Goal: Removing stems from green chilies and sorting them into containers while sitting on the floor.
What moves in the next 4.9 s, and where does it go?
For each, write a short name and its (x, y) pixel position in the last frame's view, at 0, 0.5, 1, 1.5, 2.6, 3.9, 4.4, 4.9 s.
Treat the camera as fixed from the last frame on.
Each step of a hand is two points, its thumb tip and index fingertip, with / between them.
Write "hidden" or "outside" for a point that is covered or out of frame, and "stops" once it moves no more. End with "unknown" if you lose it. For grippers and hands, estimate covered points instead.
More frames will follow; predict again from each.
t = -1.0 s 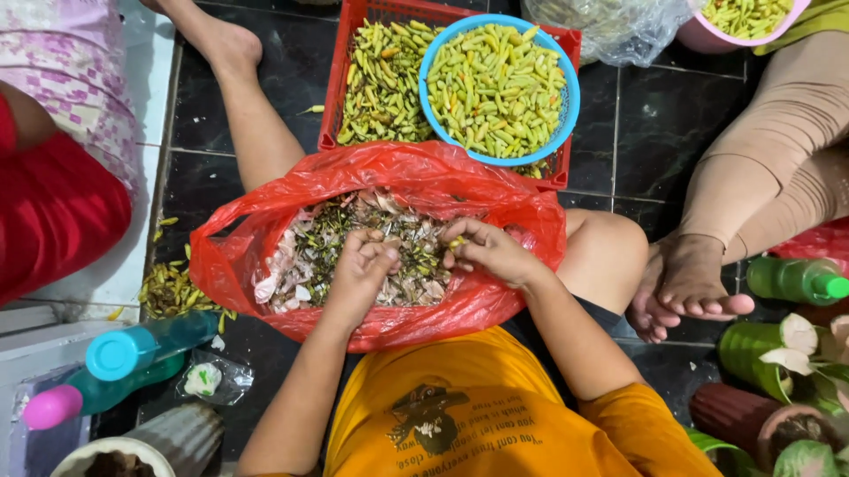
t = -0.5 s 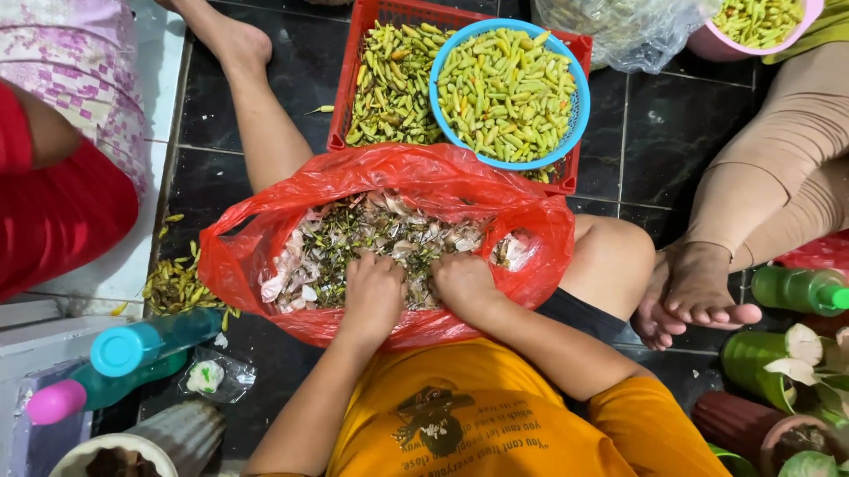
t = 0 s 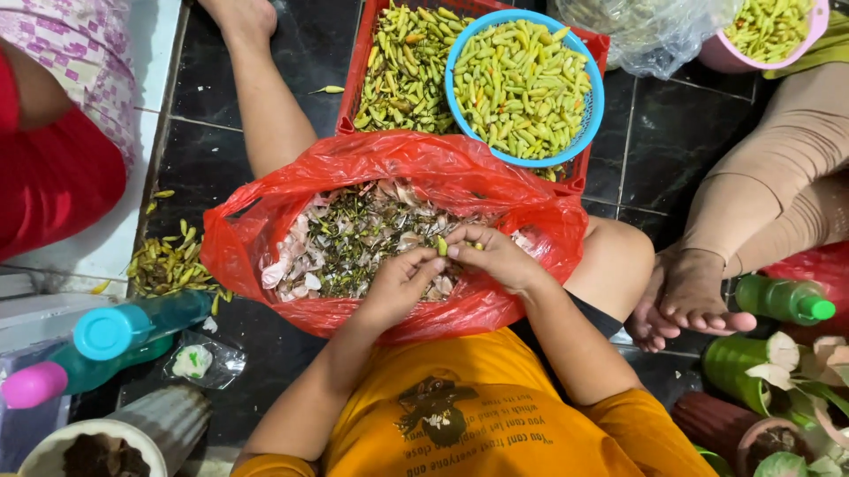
small bunch of green chilies: (442, 245) (443, 249) (444, 253) (484, 240) (458, 262) (433, 264) (442, 253) (453, 247)
left hand: (442, 266)/(445, 260) (434, 261)/(439, 258) (439, 262)/(443, 263) (450, 279)/(450, 273) (430, 279)/(425, 271) (423, 264)/(422, 250) (427, 263)/(427, 251) (441, 251)/(440, 245)
right hand: (449, 249)/(441, 242) (446, 248)/(444, 245) (446, 239)/(447, 243) (486, 229)/(481, 219) (461, 269)/(465, 255) (446, 264)/(449, 266) (456, 261)/(460, 259) (463, 256)/(453, 252)

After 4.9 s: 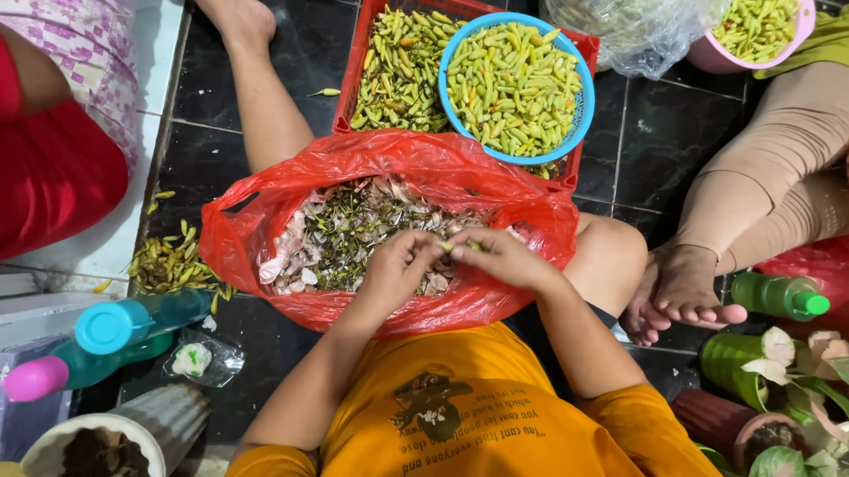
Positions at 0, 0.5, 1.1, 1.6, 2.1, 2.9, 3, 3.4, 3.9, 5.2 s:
small bunch of green chilies: (448, 245) (495, 215) (474, 233) (458, 246) (443, 242) (470, 212) (510, 157) hidden hidden hidden
left hand: (437, 249)/(436, 243) (428, 270)/(424, 260) (413, 269)/(415, 260) (432, 269)/(434, 260) (431, 264)/(435, 265) (397, 238)/(396, 236) (391, 244)/(390, 239) (392, 256)/(381, 251) (426, 292)/(422, 292) (390, 299)/(394, 291)
right hand: (459, 254)/(449, 250) (488, 226)/(487, 228) (468, 241)/(464, 231) (447, 258)/(443, 240) (441, 243)/(434, 243) (450, 219)/(452, 207) (476, 161)/(484, 152) (527, 77)/(531, 50) (433, 261)/(439, 256) (462, 245)/(459, 233)

